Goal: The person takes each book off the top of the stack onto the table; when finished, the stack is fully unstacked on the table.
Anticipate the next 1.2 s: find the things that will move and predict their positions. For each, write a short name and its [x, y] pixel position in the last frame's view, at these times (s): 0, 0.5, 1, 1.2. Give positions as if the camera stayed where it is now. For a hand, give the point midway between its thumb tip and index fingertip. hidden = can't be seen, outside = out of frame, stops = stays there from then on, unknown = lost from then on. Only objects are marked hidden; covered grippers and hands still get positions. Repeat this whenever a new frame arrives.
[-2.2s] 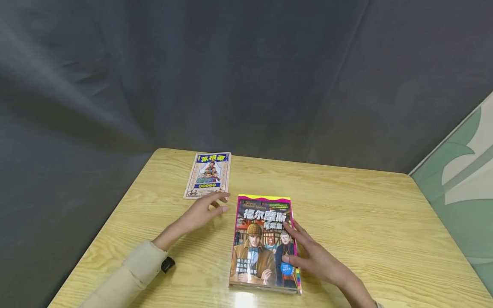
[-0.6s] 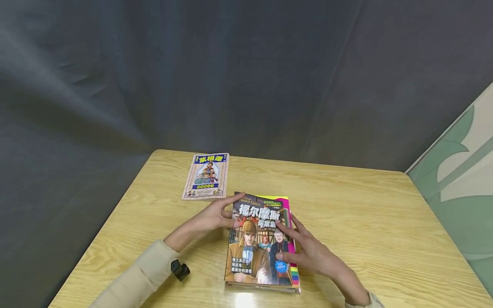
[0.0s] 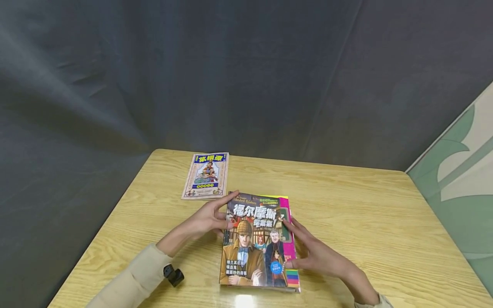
Sherlock Holmes book with detective in tan coat: [253, 240] [252, 242] [257, 226] [256, 216]
left hand: [242, 208] [243, 214] [247, 198] [247, 189]

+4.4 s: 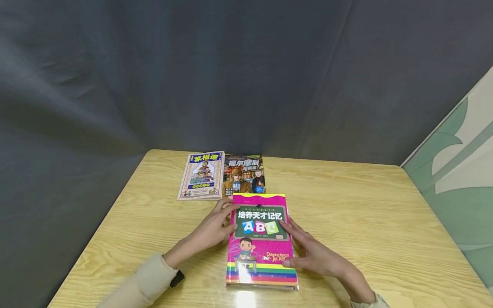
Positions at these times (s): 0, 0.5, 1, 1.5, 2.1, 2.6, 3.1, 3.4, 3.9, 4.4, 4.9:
magenta ABC book with rainbow stripes: [261, 239] [261, 239] [261, 239] [275, 243] [276, 245] [278, 242] [294, 202] [300, 182] [301, 172] [296, 173] [296, 178]
left hand: [244, 215] [245, 217] [244, 218] [246, 222] stops

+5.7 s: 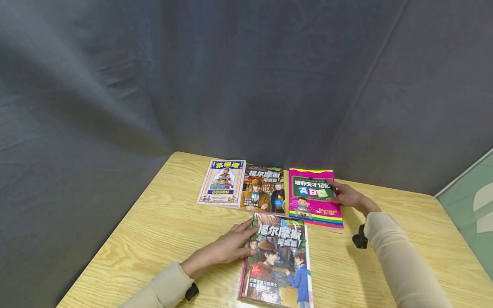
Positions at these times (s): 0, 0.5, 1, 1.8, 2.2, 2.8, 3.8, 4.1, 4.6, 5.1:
Sherlock Holmes book with boy in blue: [277, 259] [277, 259] [277, 259] [277, 259] [278, 260] [281, 260] [289, 260] [292, 260] [298, 255] [312, 249]
right hand: [332, 189] [336, 193] [322, 202] [302, 221] [302, 223] [308, 224] [311, 232] [314, 231] [322, 228] [339, 220]

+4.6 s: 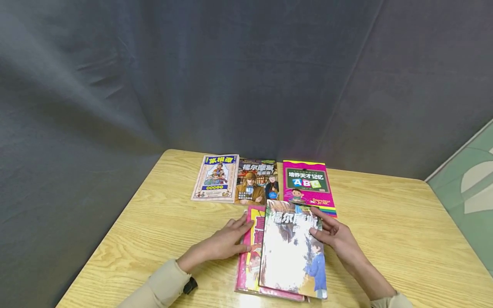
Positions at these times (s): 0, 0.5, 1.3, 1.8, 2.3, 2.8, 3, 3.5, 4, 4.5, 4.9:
Sherlock Holmes book with boy in blue: [293, 246] [306, 240] [362, 207] [370, 200] [363, 196] [360, 196] stops
pink and yellow book in plastic wrap: [252, 253] [252, 253] [252, 253] [252, 253] [252, 253] [252, 253] [252, 253] [252, 253] [270, 251] [282, 255] [286, 257]
right hand: [316, 219] [332, 210] [383, 182] [387, 175] [375, 177] [371, 181] [369, 191] [343, 192] [300, 225] [311, 227] [308, 232]

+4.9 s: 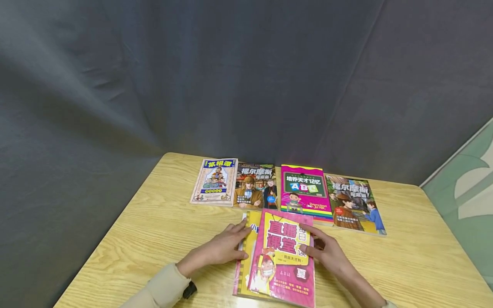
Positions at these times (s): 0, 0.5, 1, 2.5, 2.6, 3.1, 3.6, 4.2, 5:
pink and yellow book in plastic wrap: [284, 257] [284, 256] [286, 259] [331, 262] [334, 263] [330, 265] [333, 264] [339, 269] [338, 271]
right hand: [305, 235] [305, 232] [310, 235] [358, 237] [359, 238] [354, 244] [357, 243] [364, 248] [363, 252]

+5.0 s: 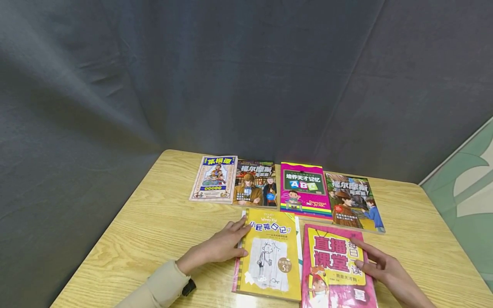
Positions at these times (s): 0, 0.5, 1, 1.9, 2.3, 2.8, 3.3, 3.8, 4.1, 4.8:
right hand: [362, 250] [361, 248] [359, 248] [362, 249] [362, 250] [362, 250] [362, 252] [359, 243] [357, 243] [353, 237]

